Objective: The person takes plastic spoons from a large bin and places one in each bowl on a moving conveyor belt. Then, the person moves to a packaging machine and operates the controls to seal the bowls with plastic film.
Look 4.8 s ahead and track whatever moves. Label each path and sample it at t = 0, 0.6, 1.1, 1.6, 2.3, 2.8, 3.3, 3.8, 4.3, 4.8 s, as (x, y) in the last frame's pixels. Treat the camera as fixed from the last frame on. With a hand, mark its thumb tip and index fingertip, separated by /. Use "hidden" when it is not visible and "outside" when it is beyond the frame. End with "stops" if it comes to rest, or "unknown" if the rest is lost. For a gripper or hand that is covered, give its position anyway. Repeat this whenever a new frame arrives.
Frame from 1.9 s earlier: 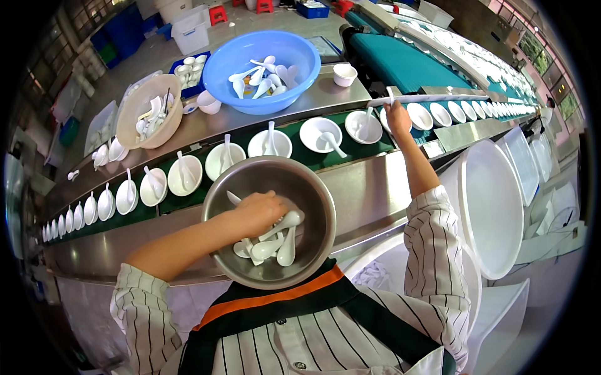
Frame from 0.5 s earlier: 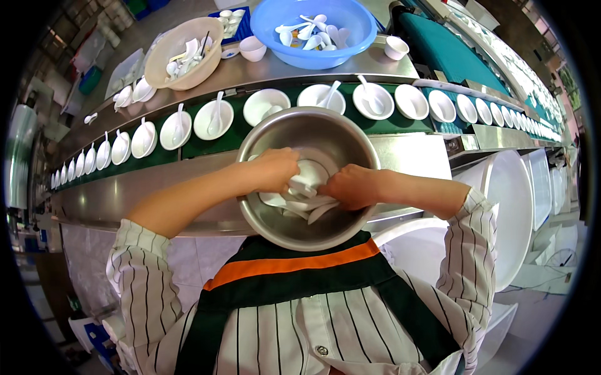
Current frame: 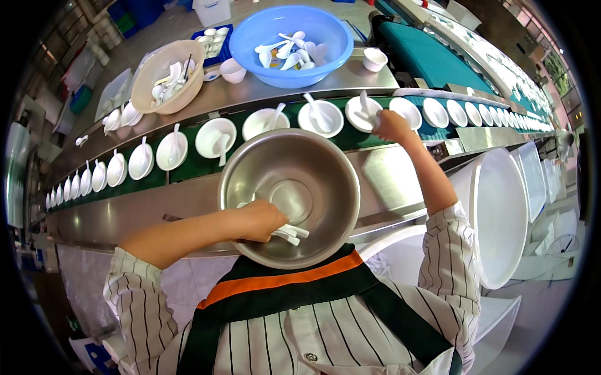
steel mixing bowl: (289, 198) (289, 198) (289, 198) (289, 198) (289, 198) (289, 198) (289, 198) (289, 198) (289, 198) (313, 183)
bunch of white spoons: (280, 228) (352, 153) (375, 123) (408, 122) (399, 122) (396, 118) (398, 117) (413, 120) hidden hidden
small bunch of white spoons: (370, 112) (390, 106) (436, 99) hidden hidden hidden hidden hidden hidden hidden
small bunch of white spoons: hidden hidden hidden hidden (441, 94) (425, 88) (434, 99) (445, 101) (433, 84) hidden
left hand: (265, 236)/(272, 227) (372, 153)/(365, 159) (386, 109)/(387, 118) (413, 107)/(417, 112) (415, 107)/(416, 116) (406, 100)/(409, 116) (405, 105)/(405, 117) (417, 111)/(415, 121) (413, 96)/(403, 95) (309, 196)/(308, 181)
right hand: (374, 133)/(378, 125) (391, 116)/(400, 105) (430, 107)/(438, 98) (413, 100)/(399, 106) (435, 95)/(437, 100) (421, 96)/(426, 95) (434, 94)/(437, 101) (445, 97)/(449, 101) (435, 93)/(438, 88) (409, 195)/(410, 169)

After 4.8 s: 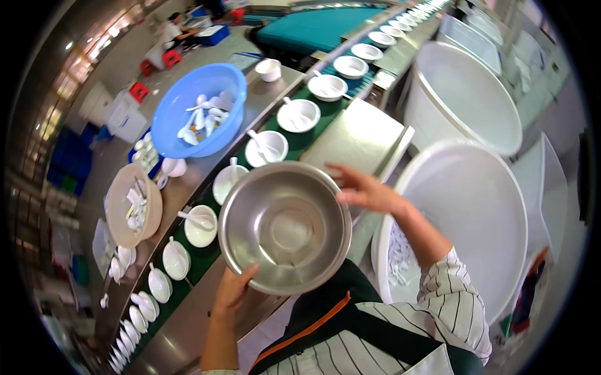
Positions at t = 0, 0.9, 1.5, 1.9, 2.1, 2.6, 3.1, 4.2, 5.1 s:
steel mixing bowl: (285, 228) (423, 260) (391, 236) (390, 209) (388, 207) (364, 209) (389, 212) (342, 178) (319, 171)
heap of white spoons: hidden (414, 201) (402, 197) (394, 190) (392, 192) (382, 207) (402, 215) (336, 176) (318, 172)
white plastic spoon: hidden hidden hidden hidden hidden hidden hidden (278, 159) (270, 133)
left hand: (254, 266)/(250, 250) (351, 195)/(335, 187) (321, 205)/(299, 195) (300, 203)/(280, 199) (299, 203)/(281, 198) (341, 210)/(326, 194) (352, 203)/(353, 189) (291, 166)/(292, 157) (270, 126)/(271, 129)
right hand: (338, 198)/(328, 166) (428, 267)/(439, 265) (383, 245)/(397, 249) (390, 220)/(401, 219) (391, 220)/(402, 216) (373, 224)/(370, 221) (397, 232)/(397, 227) (356, 197)/(356, 190) (337, 161)/(321, 156)

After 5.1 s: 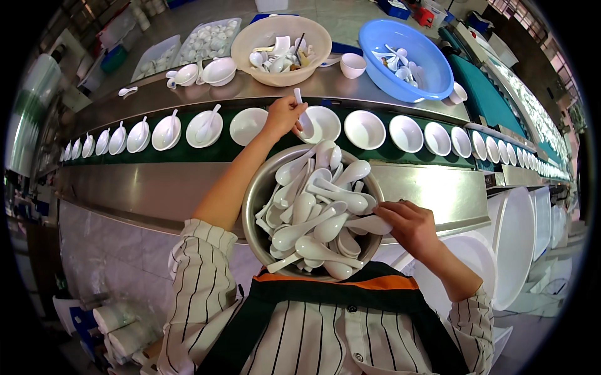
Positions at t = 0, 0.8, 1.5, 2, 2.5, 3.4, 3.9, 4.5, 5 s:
white plastic spoon: (303, 114) (261, 129) (261, 129) (261, 129) hidden hidden hidden hidden hidden
small bunch of white spoons: hidden (330, 153) (306, 122) (270, 117) (271, 125) (266, 116) hidden hidden hidden
white plastic spoon: hidden hidden hidden hidden hidden (355, 122) (334, 130) stops
white plastic spoon: hidden hidden hidden hidden hidden hidden (330, 176) (313, 155) (339, 128)
white plastic spoon: hidden hidden hidden hidden hidden hidden (350, 179) (362, 114) (354, 130)
white plastic spoon: hidden hidden hidden hidden hidden hidden hidden (330, 157) (374, 114)
left hand: (306, 105)/(303, 110) (324, 153)/(322, 142) (253, 164)/(250, 155) (284, 134)/(272, 130) (277, 129)/(270, 129) (269, 121)/(264, 121) (334, 187)/(330, 176) (329, 138)/(325, 137) (347, 111)/(348, 121)
right hand: (388, 224)/(378, 205) (346, 159)/(337, 151) (321, 135)/(321, 129) (348, 164)/(342, 153) (366, 158)/(361, 147) (361, 123)/(365, 119) (359, 194)/(355, 178) (356, 117)/(357, 115) (372, 121)/(370, 112)

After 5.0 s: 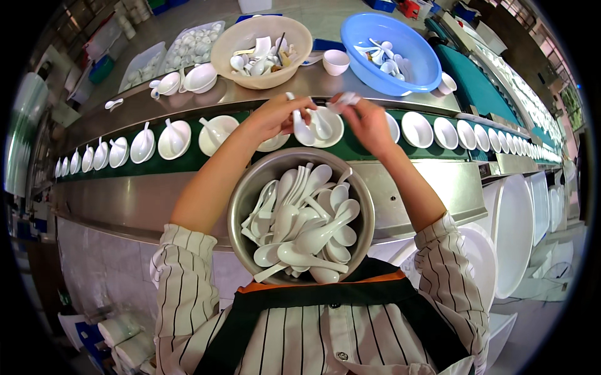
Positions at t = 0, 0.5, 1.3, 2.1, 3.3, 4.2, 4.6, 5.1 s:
steel mixing bowl: (300, 217) (300, 217) (300, 217) (375, 204) (393, 195) stops
heap of white spoons: (300, 223) (300, 223) (300, 223) (375, 208) (391, 199) stops
white plastic spoon: (300, 122) (291, 140) (358, 121) hidden hidden hidden hidden hidden
white plastic spoon: (344, 101) (386, 104) hidden hidden hidden hidden hidden hidden
small bunch of white spoons: hidden hidden hidden (409, 118) (423, 113) (430, 122) (427, 126) (416, 116)
white plastic spoon: hidden hidden hidden hidden (410, 187) (421, 184) (422, 131) (375, 119)
left hand: (309, 99)/(312, 112) (303, 117)/(307, 132) (363, 101)/(357, 114) (366, 158)/(359, 154) (413, 188)/(407, 172) (421, 182)/(419, 174) (420, 124)/(416, 122) (371, 114)/(367, 114)
right hand: (342, 110)/(338, 99) (376, 107)/(387, 110) (421, 113)/(420, 104) (427, 118)/(421, 111) (429, 113)/(425, 108) (440, 124)/(438, 120) (433, 112)/(429, 109) (426, 105)/(424, 106)

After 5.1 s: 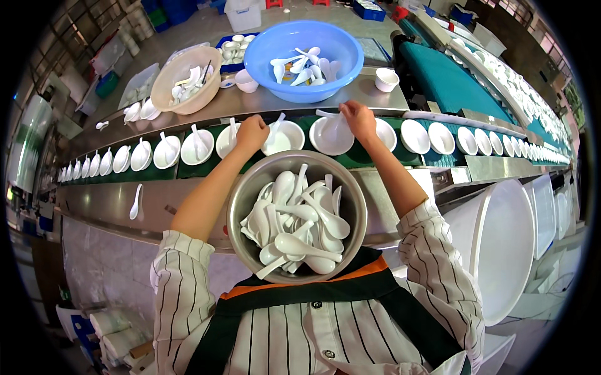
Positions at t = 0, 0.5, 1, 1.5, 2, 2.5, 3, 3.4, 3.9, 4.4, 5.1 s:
small bunch of white spoons: (332, 121) (365, 118) hidden hidden hidden hidden hidden hidden hidden hidden hidden
white plastic spoon: (273, 132) (319, 122) (300, 117) (244, 128) hidden hidden hidden hidden hidden hidden hidden
white plastic spoon: hidden hidden (320, 199) (326, 132) (326, 132) (326, 132) (326, 132) hidden hidden hidden hidden
white plastic spoon: hidden hidden hidden hidden (310, 151) (317, 122) (317, 122) (317, 122) hidden hidden hidden
white plastic spoon: hidden hidden hidden hidden (278, 211) (343, 122) (342, 132) (249, 140) hidden hidden hidden
white plastic spoon: hidden hidden hidden hidden hidden hidden (343, 209) (346, 205) (224, 137) (231, 120) hidden
white plastic spoon: hidden hidden hidden hidden hidden hidden hidden hidden (322, 128) (286, 135) (286, 135)
small bunch of white spoons: hidden hidden hidden hidden hidden hidden hidden hidden hidden (297, 217) (322, 170)
left hand: (267, 127)/(263, 127) (307, 130)/(306, 124) (298, 123)/(299, 117) (240, 145)/(246, 129) (282, 210)/(287, 199) (329, 146)/(330, 138) (336, 228)/(329, 218) (338, 216)/(335, 213) (226, 126)/(225, 135) (229, 111)/(226, 110) (277, 204)/(276, 199)
right hand: (343, 105)/(346, 106) (366, 106)/(370, 105) (329, 211)/(321, 185) (336, 129)/(337, 115) (331, 162)/(324, 149) (343, 115)/(333, 117) (342, 125)/(346, 114) (336, 174)/(333, 169) (318, 119)/(324, 111) (313, 234)/(290, 219) (340, 161)/(336, 153)

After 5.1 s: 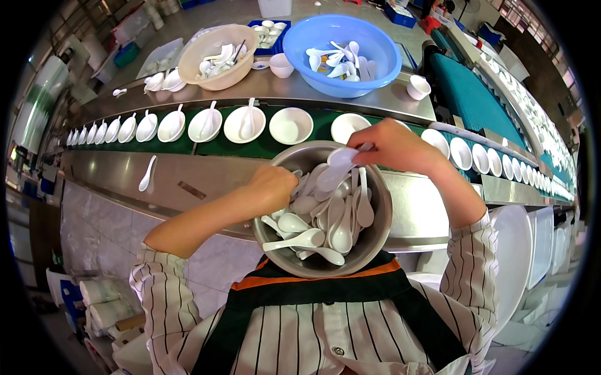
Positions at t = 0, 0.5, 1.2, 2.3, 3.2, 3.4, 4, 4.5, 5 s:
small bunch of white spoons: (340, 164) (319, 110) (365, 130) hidden hidden hidden hidden hidden hidden
white plastic spoon: (294, 178) (255, 120) (214, 120) hidden hidden hidden hidden hidden hidden
white plastic spoon: hidden hidden hidden hidden (379, 136) (397, 139) hidden hidden hidden
small bunch of white spoons: hidden hidden hidden hidden (341, 173) (341, 149) (395, 120) (426, 130) (418, 138)
left hand: (285, 194)/(284, 188) (253, 119)/(249, 116) (330, 160)/(323, 153) (316, 117)/(314, 115) (331, 175)/(340, 160) (328, 143)/(334, 133) (385, 119)/(383, 112) (270, 130)/(266, 124) (273, 110)/(267, 103)
right hand: (361, 157)/(358, 148) (328, 112)/(327, 105) (369, 118)/(366, 118) (380, 131)/(372, 112) (377, 128)/(379, 128) (395, 131)/(397, 133) (402, 116)/(392, 115) (425, 121)/(430, 123) (377, 176)/(376, 165)

